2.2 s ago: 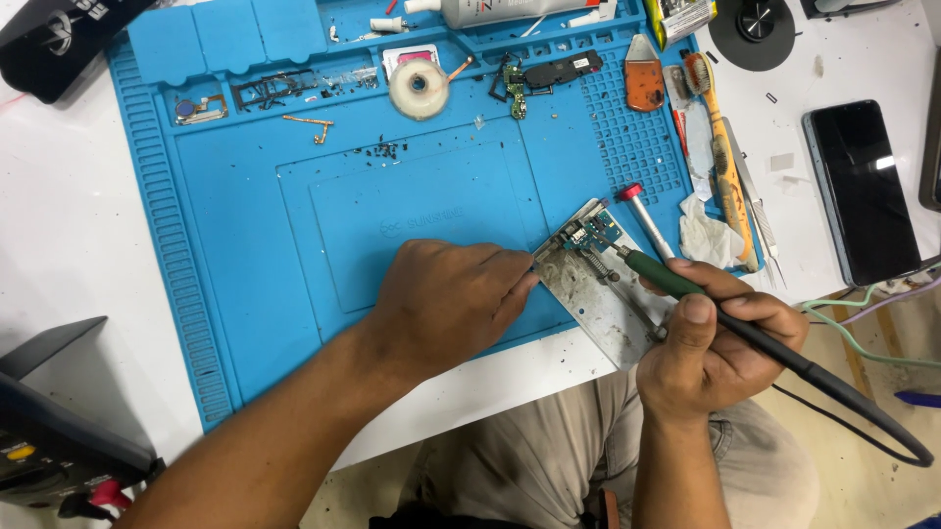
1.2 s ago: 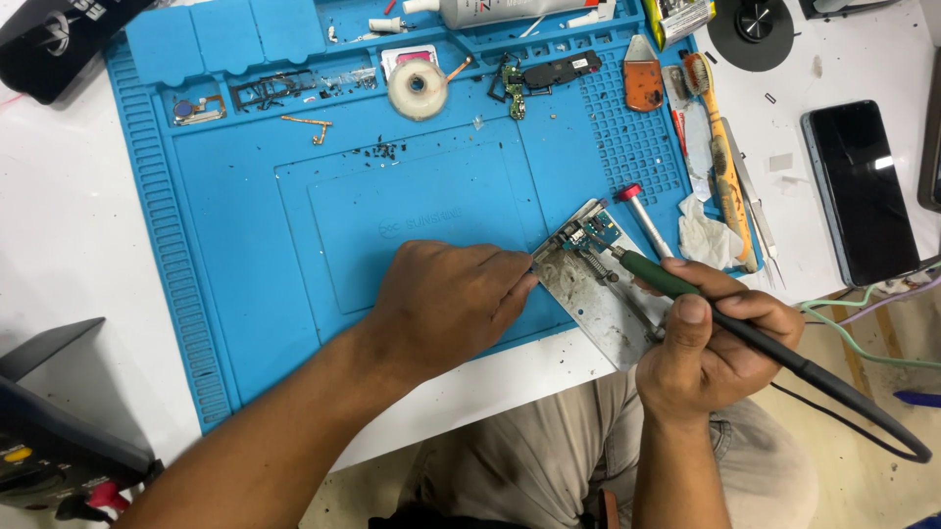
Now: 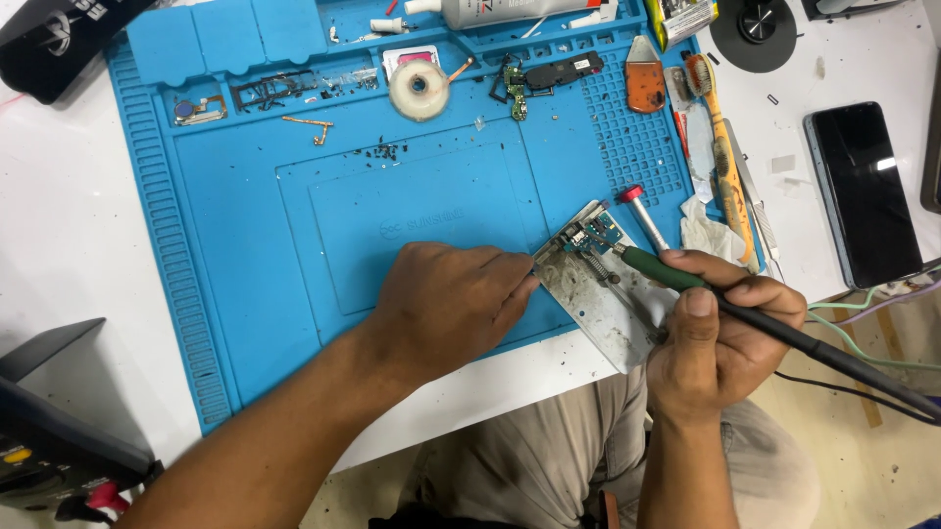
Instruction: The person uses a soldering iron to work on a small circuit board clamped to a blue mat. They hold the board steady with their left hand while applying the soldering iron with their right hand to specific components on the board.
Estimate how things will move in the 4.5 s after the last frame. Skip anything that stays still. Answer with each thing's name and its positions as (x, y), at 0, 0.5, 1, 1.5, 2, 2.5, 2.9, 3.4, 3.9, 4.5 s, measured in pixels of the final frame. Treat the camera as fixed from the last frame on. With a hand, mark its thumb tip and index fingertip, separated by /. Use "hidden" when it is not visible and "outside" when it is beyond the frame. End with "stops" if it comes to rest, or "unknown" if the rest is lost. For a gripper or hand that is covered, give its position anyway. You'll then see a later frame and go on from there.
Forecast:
soldering iron with green and black handle: (740, 312) (742, 313) (739, 312) (741, 320) (723, 341) (726, 345) (726, 345) (732, 349) (731, 350) (757, 359)
left hand: (530, 278)/(517, 282) (530, 279)/(519, 280) (531, 279)/(521, 277) (530, 279)/(520, 280) (529, 278)/(514, 284) (531, 279)/(517, 280) (529, 277)/(517, 281) (529, 277)/(522, 277) (528, 277)/(519, 283) (530, 289)/(527, 264)
right hand: (703, 289)/(740, 298) (708, 295)/(745, 300) (703, 287)/(742, 296) (704, 299)/(742, 307) (679, 316)/(721, 323) (686, 319)/(728, 329) (681, 317)/(722, 327) (690, 321)/(728, 329) (686, 321)/(722, 328) (699, 324)/(724, 326)

